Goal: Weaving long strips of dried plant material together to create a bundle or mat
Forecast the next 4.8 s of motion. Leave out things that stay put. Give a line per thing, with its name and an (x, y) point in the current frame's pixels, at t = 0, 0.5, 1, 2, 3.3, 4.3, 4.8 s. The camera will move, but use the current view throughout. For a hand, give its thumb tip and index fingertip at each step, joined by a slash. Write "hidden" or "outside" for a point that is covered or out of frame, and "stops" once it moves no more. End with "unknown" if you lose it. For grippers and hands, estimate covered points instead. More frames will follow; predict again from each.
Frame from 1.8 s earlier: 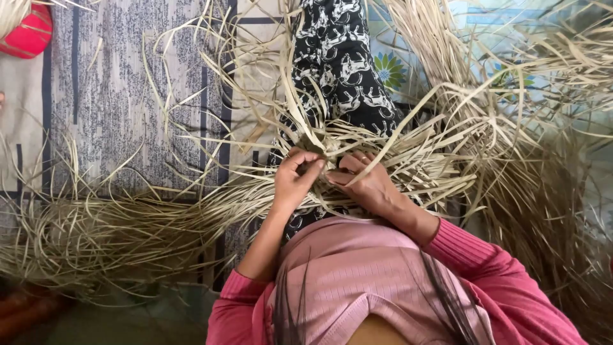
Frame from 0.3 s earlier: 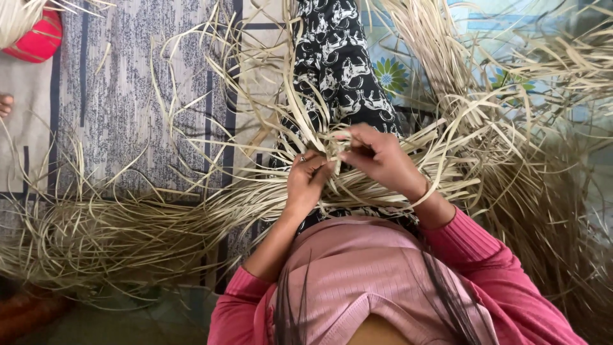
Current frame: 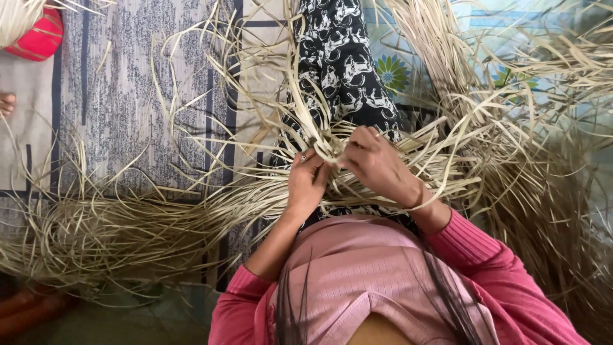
left hand: (331, 164)/(331, 168) (332, 165)/(327, 168) (324, 160)/(328, 157) (324, 169)/(338, 160) (310, 157)/(314, 158) (323, 145)/(323, 149) (321, 152)/(324, 163)
right hand: (340, 162)/(348, 160) (330, 180)/(329, 175) (348, 157)/(346, 153) (570, 131)/(567, 116) (343, 172)/(351, 173) (343, 161)/(348, 138) (345, 144)/(333, 138)

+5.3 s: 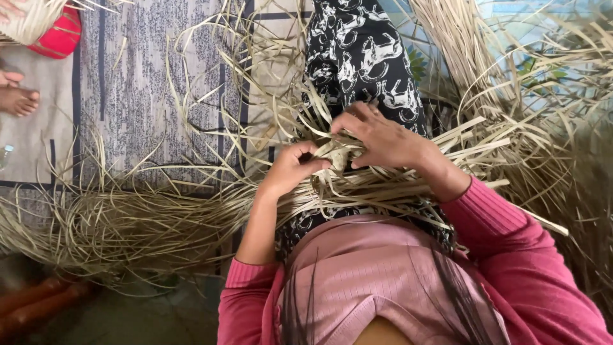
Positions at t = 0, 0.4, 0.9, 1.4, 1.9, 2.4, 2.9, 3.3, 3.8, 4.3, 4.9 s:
small woven straw piece with long loose strips: (334, 158) (334, 161) (337, 160) (334, 161) (321, 150) (315, 145) (313, 144) (319, 144) (328, 141) (328, 144) (325, 148)
left hand: (329, 166)/(320, 162) (328, 167)/(324, 160) (331, 170)/(326, 160) (325, 164)/(320, 158) (305, 158)/(305, 153) (302, 155)/(300, 141) (301, 160)/(298, 146) (336, 162)/(310, 126) (341, 157)/(320, 132) (338, 163)/(328, 139) (337, 167)/(325, 131)
right hand: (352, 158)/(331, 129) (357, 154)/(341, 150) (362, 154)/(348, 148) (357, 155)/(342, 148) (339, 144)/(321, 135) (322, 132)/(299, 121) (334, 116)/(303, 122) (334, 119)/(311, 125) (355, 111)/(327, 112) (339, 118)/(325, 125) (330, 124)/(327, 128)

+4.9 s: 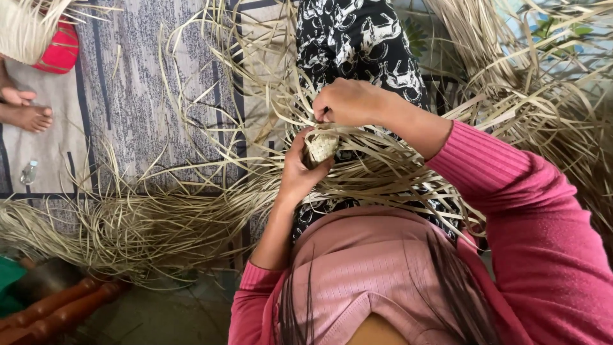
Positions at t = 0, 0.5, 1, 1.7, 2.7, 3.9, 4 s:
small woven straw piece with long loose strips: (322, 144) (322, 140) (325, 141) (328, 143) (306, 156) (293, 162) (288, 164)
left hand: (336, 162)/(320, 127) (335, 158)/(319, 122) (333, 163)/(320, 121) (330, 152)/(329, 142) (302, 149)/(288, 133) (279, 160)/(290, 142) (280, 162)/(291, 142)
right hand: (325, 119)/(322, 123) (329, 104)/(331, 116) (344, 88)/(336, 96) (335, 101)/(334, 111) (301, 99)/(299, 102) (322, 134)/(326, 138) (318, 142)/(323, 143)

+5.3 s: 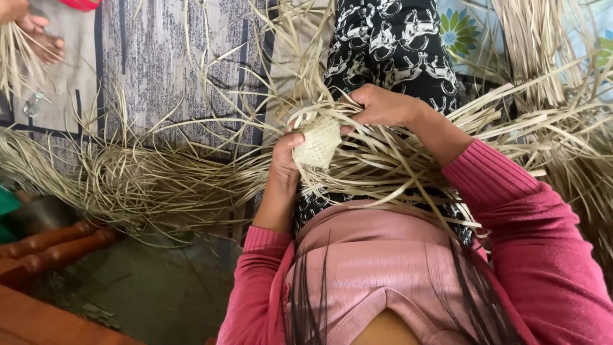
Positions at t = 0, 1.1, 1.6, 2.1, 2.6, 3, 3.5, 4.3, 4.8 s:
small woven straw piece with long loose strips: (317, 142) (319, 145) (323, 143) (326, 147) (329, 148) stops
left hand: (305, 149)/(315, 121) (311, 157)/(311, 128) (322, 151)/(319, 130) (331, 160)/(324, 137) (332, 169)/(321, 142) (329, 167)/(320, 142) (323, 155)/(318, 140) (329, 162)/(324, 145) (327, 171)/(330, 146)
right hand: (343, 131)/(343, 129) (351, 135)/(355, 133) (352, 133)/(351, 131) (351, 134)/(348, 127) (354, 131)/(350, 127) (361, 128)/(349, 127) (350, 143)/(354, 135) (363, 140)/(367, 138) (342, 132)/(335, 116)

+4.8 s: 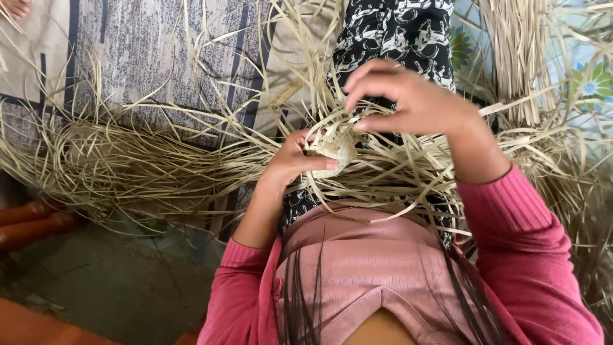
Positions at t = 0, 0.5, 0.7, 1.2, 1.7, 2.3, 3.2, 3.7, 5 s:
small woven straw piece with long loose strips: (332, 149) (333, 154) (329, 148) (340, 144) (322, 122) (324, 131) (320, 132) (322, 133) (323, 136)
left hand: (331, 168)/(335, 142) (327, 159)/(337, 136) (291, 114)/(317, 129) (329, 148)/(334, 124) (303, 112)/(309, 95) (319, 145)/(317, 119) (314, 140)/(312, 118) (322, 142)/(320, 115) (327, 150)/(327, 140)
right hand: (358, 129)/(351, 112) (338, 127)/(342, 123) (341, 130)/(340, 111) (330, 121)/(326, 118) (348, 150)/(344, 145) (336, 179)/(332, 130) (336, 164)/(327, 138) (343, 156)/(336, 146) (343, 140)/(338, 138)

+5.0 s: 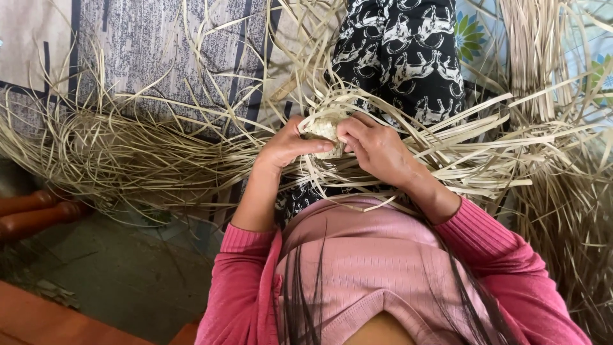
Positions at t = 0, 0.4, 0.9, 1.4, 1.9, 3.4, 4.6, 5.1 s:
small woven straw piece with long loose strips: (324, 133) (328, 132) (317, 125) (335, 121) (339, 121) (344, 112) (372, 108) (362, 99)
left hand: (328, 147)/(328, 137) (324, 132)/(331, 124) (288, 94)/(324, 100) (313, 89)/(332, 94) (329, 95)/(337, 101) (327, 86)/(337, 87) (351, 99)/(347, 108) (316, 104)/(320, 100)
right hand: (345, 137)/(340, 135) (345, 154)/(341, 153) (351, 182)/(349, 179) (351, 194)/(343, 159) (498, 149)/(489, 131) (498, 159)/(506, 167) (406, 130)/(405, 92) (388, 131)/(410, 85)

